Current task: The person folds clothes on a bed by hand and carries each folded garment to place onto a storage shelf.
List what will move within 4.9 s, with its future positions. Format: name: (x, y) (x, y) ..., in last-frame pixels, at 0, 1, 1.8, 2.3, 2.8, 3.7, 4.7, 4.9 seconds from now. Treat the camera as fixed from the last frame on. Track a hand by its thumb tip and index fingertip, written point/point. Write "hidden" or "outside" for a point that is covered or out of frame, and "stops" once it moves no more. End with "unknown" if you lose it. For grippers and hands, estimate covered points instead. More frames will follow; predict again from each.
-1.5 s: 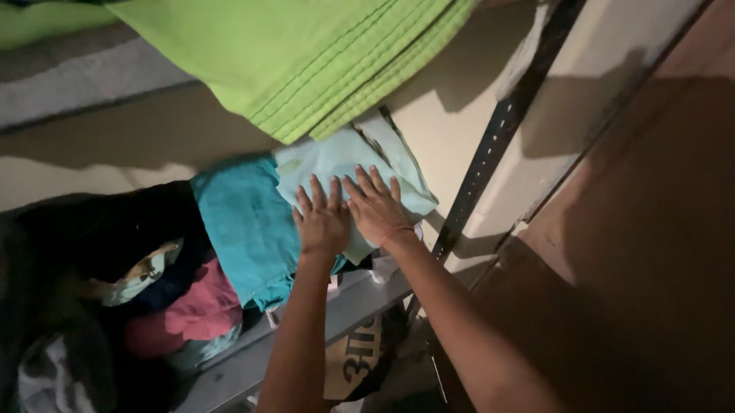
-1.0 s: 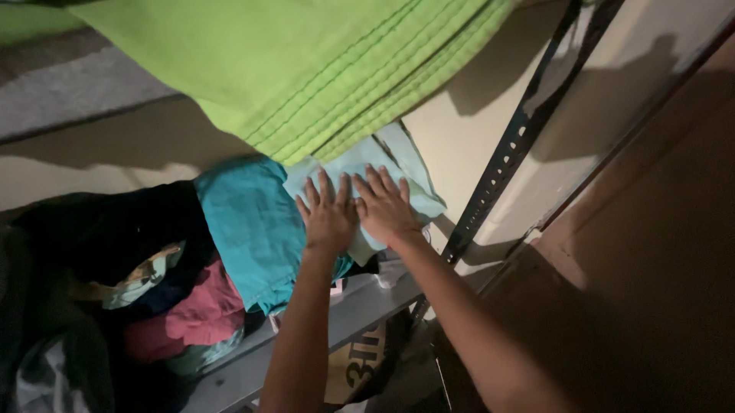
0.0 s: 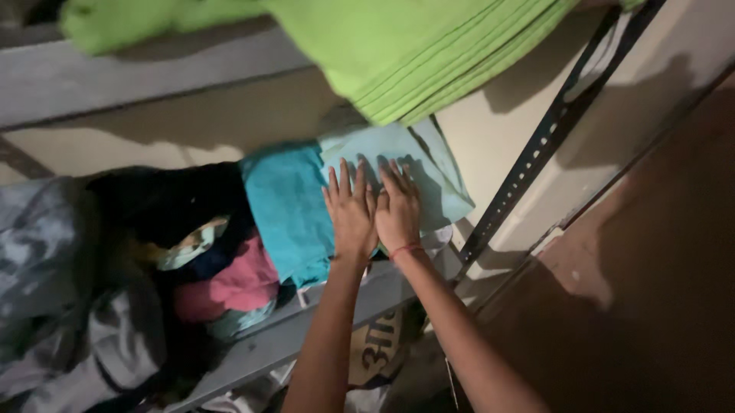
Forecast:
left hand: (370, 188)/(360, 162) (222, 256)/(206, 226) unknown
right hand: (385, 191)/(381, 165) (243, 247)/(226, 228) unknown

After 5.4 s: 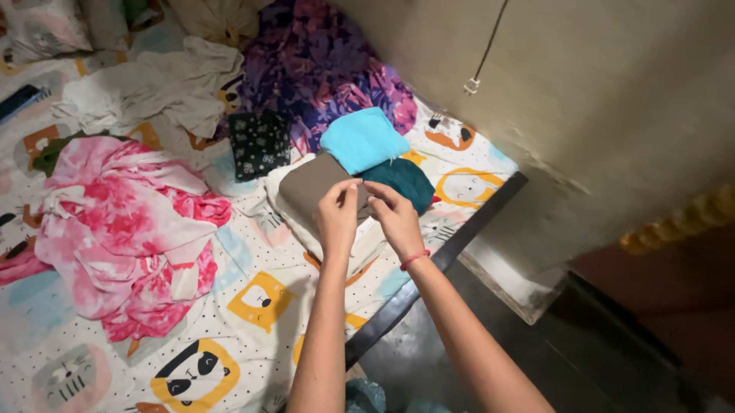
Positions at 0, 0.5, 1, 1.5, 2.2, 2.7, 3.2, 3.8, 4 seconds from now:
light blue folded garment: (364, 140) (364, 140) (364, 140) (355, 151) (353, 126) (363, 105) (336, 125) (191, 270) (96, 350)
left hand: (351, 182)/(356, 179) (344, 145)/(343, 143) (361, 163)/(357, 144) (359, 166)/(361, 143) (362, 144)/(350, 117) (387, 117)/(372, 96) (338, 115)/(261, 100) (142, 315)/(116, 301) outside
right hand: (372, 198)/(367, 185) (360, 157)/(356, 150) (374, 147)/(373, 144) (380, 164)/(382, 175) (393, 125)/(376, 141) (398, 117)/(374, 113) (362, 110)/(332, 112) (229, 239)/(210, 233) (148, 305)/(125, 294)

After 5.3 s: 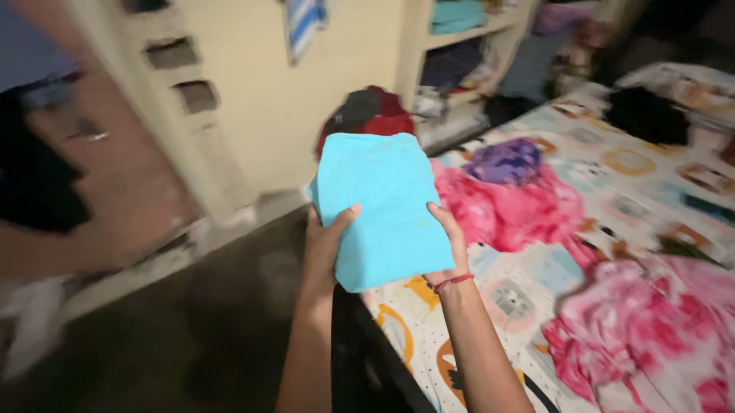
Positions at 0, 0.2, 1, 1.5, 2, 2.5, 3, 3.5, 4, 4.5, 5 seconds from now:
light blue folded garment: (381, 209) (398, 199) (540, 407) outside outside outside outside outside outside outside outside
left hand: (356, 208)/(335, 193) (370, 192)/(363, 175) (503, 365)/(534, 345) outside outside outside outside outside outside outside outside
right hand: (433, 206)/(410, 200) (447, 205)/(429, 198) outside outside outside unknown

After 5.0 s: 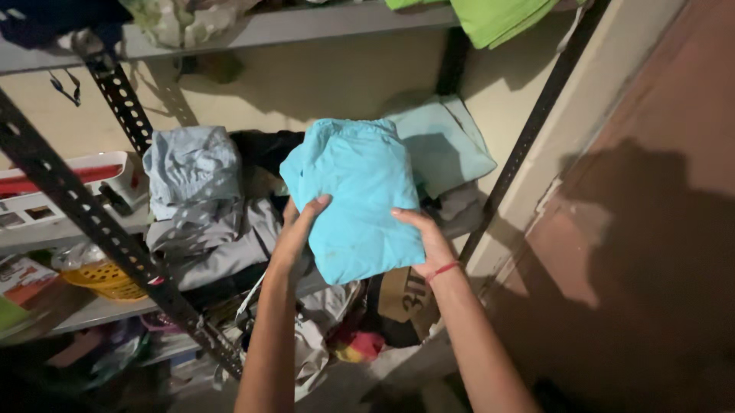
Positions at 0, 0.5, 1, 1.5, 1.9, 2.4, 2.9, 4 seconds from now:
light blue folded garment: (357, 198) (356, 171) (365, 164) (353, 145) (354, 151) (343, 161) stops
left hand: (325, 199)/(313, 185) (333, 165)/(341, 156) (370, 171)/(334, 167) (375, 149)/(326, 132) (373, 158)/(348, 136) (376, 175)/(367, 155) (370, 175)/(360, 158) (161, 393)/(148, 375)
right hand: (397, 214)/(386, 204) (406, 178)/(396, 172) (398, 154)/(399, 141) (393, 144)/(402, 135) (400, 144)/(395, 122) (382, 181)/(374, 161) (375, 182)/(373, 159) (178, 380)/(156, 370)

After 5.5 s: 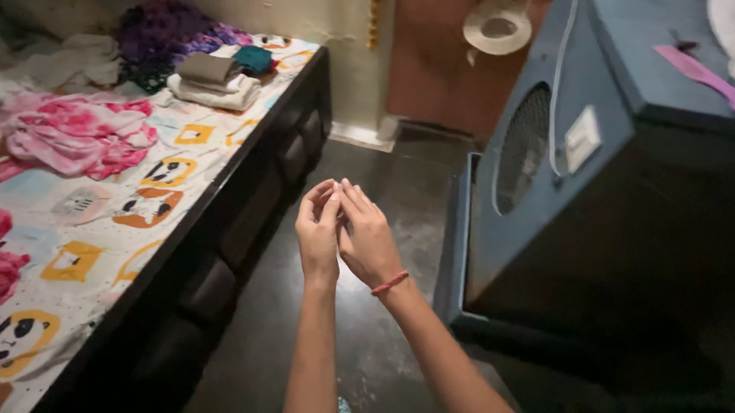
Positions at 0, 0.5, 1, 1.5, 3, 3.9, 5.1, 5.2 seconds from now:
brown ribbed folded garment: (207, 69) (207, 69) (207, 69) (207, 69) (207, 69) (241, 76) (241, 13) (241, 6)
left hand: (334, 195)/(332, 184) (283, 139)/(282, 131) (281, 88)/(278, 86) (267, 52)/(266, 51) (234, 72)/(229, 73) (239, 72)/(239, 86) (220, 5)/(225, 13) (219, 0)/(225, 6)
right hand: (337, 220)/(337, 186) (284, 151)/(280, 123) (281, 83)/(280, 67) (277, 45)/(270, 35) (243, 62)/(237, 61) (248, 77)/(244, 74) outside/(247, 9) outside/(249, 1)

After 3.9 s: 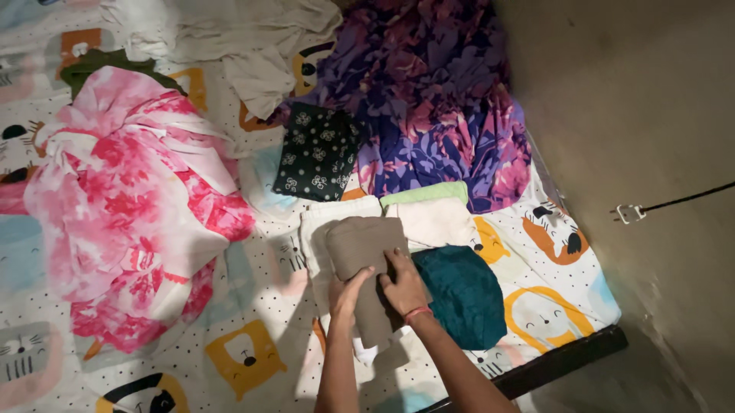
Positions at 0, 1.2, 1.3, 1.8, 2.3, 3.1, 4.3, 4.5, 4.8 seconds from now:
brown ribbed folded garment: (370, 273) (421, 328) (429, 347) outside outside outside hidden hidden hidden
left hand: (371, 269)/(361, 267) (360, 338)/(379, 304) (355, 352)/(384, 318) outside/(406, 406) outside outside unknown
right hand: (384, 276)/(389, 251) (500, 310)/(464, 280) (521, 330)/(479, 298) outside outside outside unknown

